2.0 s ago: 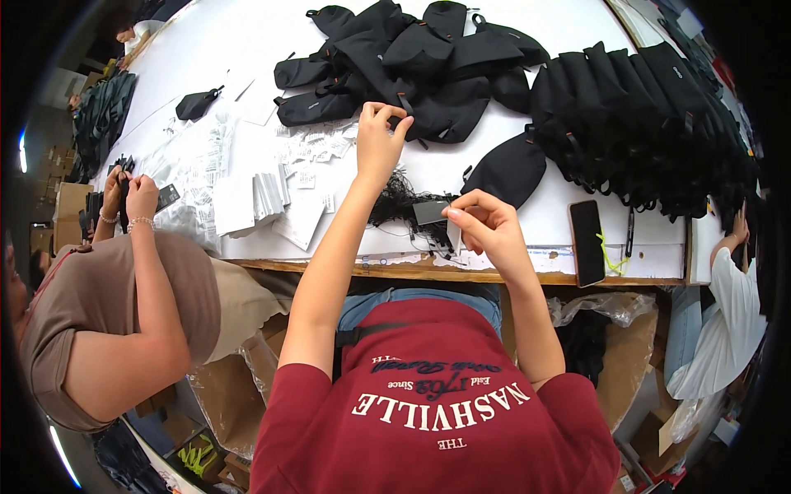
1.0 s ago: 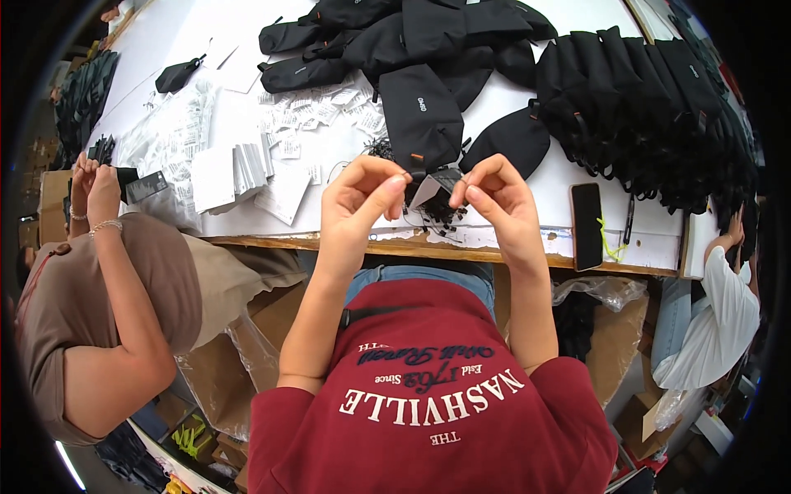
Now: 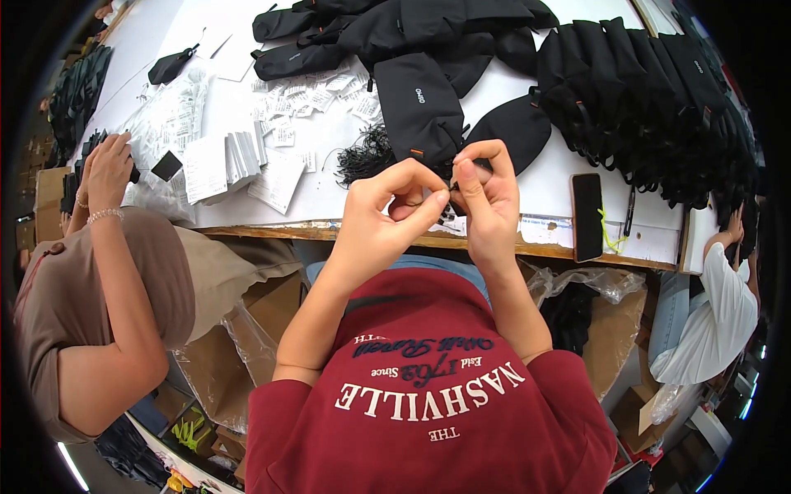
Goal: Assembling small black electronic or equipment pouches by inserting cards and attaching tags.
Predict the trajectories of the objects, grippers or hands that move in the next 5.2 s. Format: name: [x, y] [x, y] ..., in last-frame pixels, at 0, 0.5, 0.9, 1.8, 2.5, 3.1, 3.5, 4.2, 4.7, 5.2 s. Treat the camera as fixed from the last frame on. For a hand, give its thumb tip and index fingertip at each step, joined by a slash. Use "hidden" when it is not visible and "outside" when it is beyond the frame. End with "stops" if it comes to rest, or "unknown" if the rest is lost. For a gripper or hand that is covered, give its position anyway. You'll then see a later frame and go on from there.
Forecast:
black OSMO zip pouch: [418, 106] [418, 104] [416, 106] [417, 116] [383, 208] [333, 235] [325, 242] [336, 249] [319, 241] [382, 270]
black and white hang tag with string: hidden hidden hidden [448, 211] [439, 231] [430, 249] [435, 271] [482, 269] [488, 205] [474, 162]
left hand: [441, 197]/[434, 196] [441, 195]/[432, 195] [438, 198]/[430, 199] [416, 188]/[422, 150] [368, 225]/[377, 212] [320, 245]/[308, 239] [311, 267]/[294, 255] [321, 276]/[301, 268] [308, 269]/[296, 261] [365, 296]/[354, 281]
right hand: [461, 165]/[461, 163] [469, 161]/[465, 158] [451, 173]/[458, 170] [456, 127]/[460, 119] [432, 190]/[418, 173] [442, 237]/[444, 233] [450, 259]/[455, 252] [483, 241]/[483, 223] [489, 229]/[496, 200] [484, 149]/[462, 169]

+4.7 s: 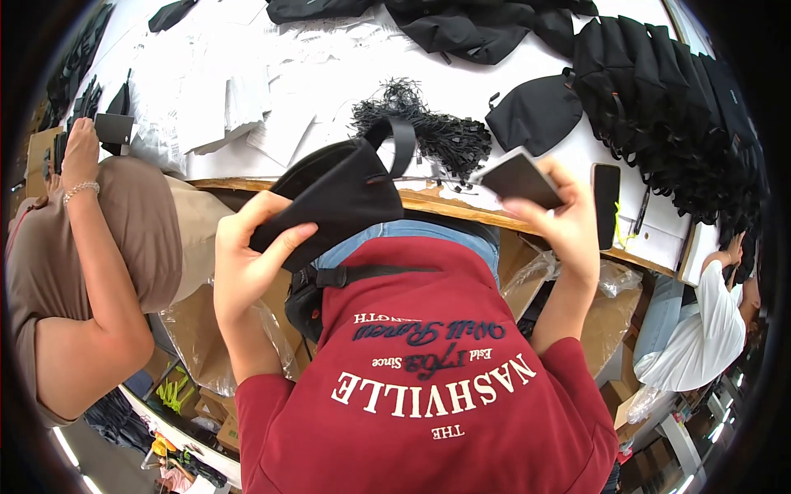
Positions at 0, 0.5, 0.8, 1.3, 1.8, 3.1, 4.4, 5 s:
black OSMO zip pouch: [331, 200] [395, 238] [397, 237] [399, 241] [398, 242] [405, 213] [391, 247] [399, 250]
black and white hang tag with string: [519, 180] [505, 132] [501, 127] [473, 140] [472, 139] hidden hidden hidden
left hand: [311, 231]/[298, 221] [373, 264]/[361, 247] [380, 265]/[367, 248] [376, 269]/[364, 252] [381, 271]/[370, 251] [389, 57]/[385, 38] [398, 161]/[415, 153] [411, 157]/[426, 162]
right hand: [517, 206]/[526, 176] [517, 121]/[491, 138] [511, 114]/[486, 134] [489, 123]/[476, 152] [488, 124]/[462, 146] [459, 250]/[466, 235] [432, 164]/[433, 146] [453, 164]/[455, 148]

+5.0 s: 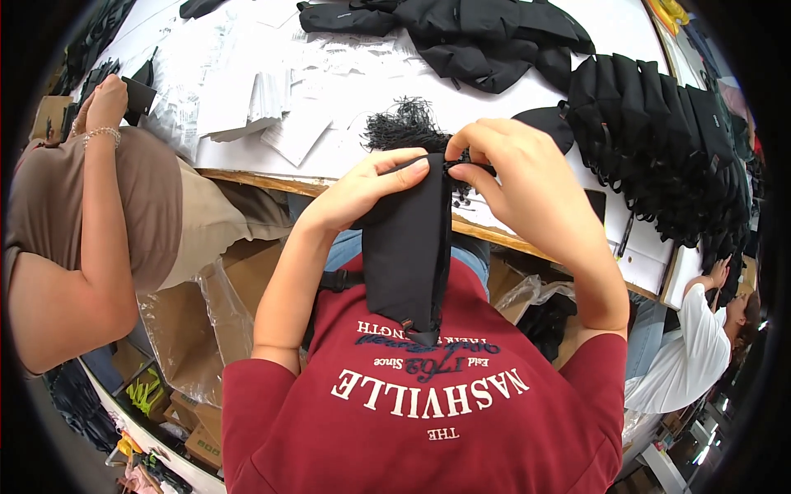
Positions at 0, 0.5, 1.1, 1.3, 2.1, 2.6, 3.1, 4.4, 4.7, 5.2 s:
black OSMO zip pouch: [407, 245] [403, 207] [368, 176] [360, 170] [426, 147] [487, 178] [743, 157] [715, 135] [690, 90] [623, 173]
left hand: [425, 160]/[436, 169] [380, 104]/[403, 116] [327, 64]/[356, 61] [309, 58]/[340, 56] [369, 163]/[347, 107] [384, 152]/[380, 128] [251, 104]/[230, 82] [234, 104]/[215, 85] [398, 108]/[407, 64] [549, 244]/[572, 199]
right hand: [463, 167]/[466, 154] [451, 205]/[450, 192] [435, 247]/[433, 235] [432, 246]/[435, 230] [475, 172]/[498, 100] [527, 193]/[521, 154] [749, 176]/[752, 182] [722, 153]/[725, 156] [728, 149]/[727, 143] [650, 212]/[641, 170]

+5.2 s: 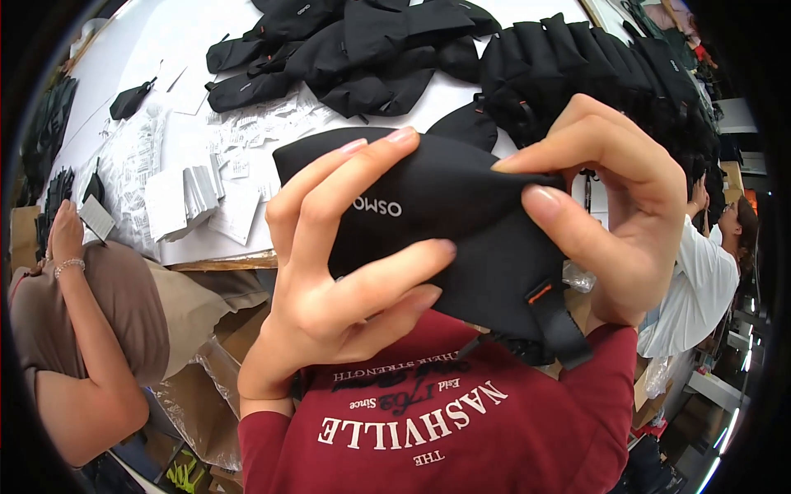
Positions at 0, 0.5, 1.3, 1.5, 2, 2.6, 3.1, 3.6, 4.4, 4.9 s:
black OSMO zip pouch: [426, 228] [408, 244] [366, 179] [371, 187] [390, 196] [604, 36] [663, 78] [656, 64] stops
left hand: [437, 284]/[448, 232] [430, 349]/[420, 250] [396, 389]/[409, 278] [380, 440]/[431, 345] [347, 437]/[410, 385] [256, 262]/[280, 261] [214, 200]/[216, 188] [176, 195]/[154, 194] [131, 180]/[132, 181] [170, 193]/[144, 193]
right hand: [545, 215]/[523, 168] [504, 203]/[473, 170] [481, 168]/[458, 142] [481, 164]/[457, 140] [473, 163]/[449, 143] [669, 67]/[669, 52] [687, 91]/[691, 90] [610, 101]/[612, 87] [502, 175]/[497, 170] [340, 192]/[338, 188]

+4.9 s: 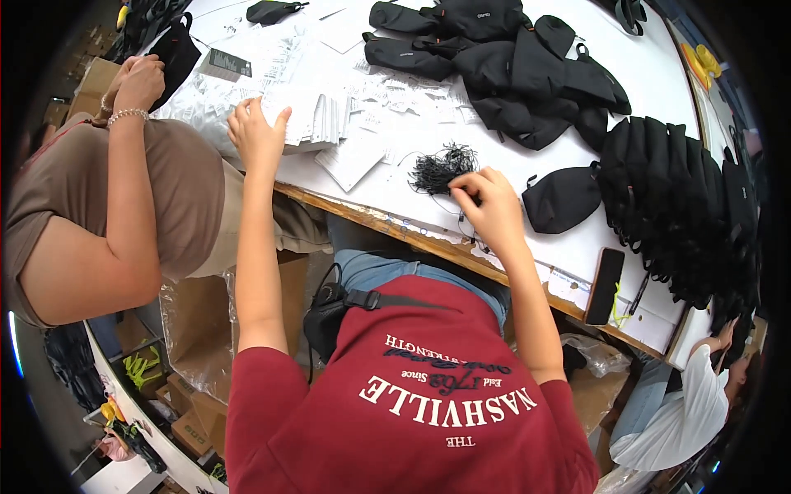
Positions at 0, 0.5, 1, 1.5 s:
black and white hang tag card: hidden [311, 131] [397, 188] [409, 220]
black tag string: hidden hidden [432, 174] [436, 198]
left hand: [286, 113]/[258, 100] [302, 116]/[286, 108] [410, 188]/[404, 178] [401, 202]/[417, 204]
right hand: [459, 191]/[459, 187] [414, 162]/[419, 157] [436, 184]/[442, 180] [440, 204]/[445, 198]

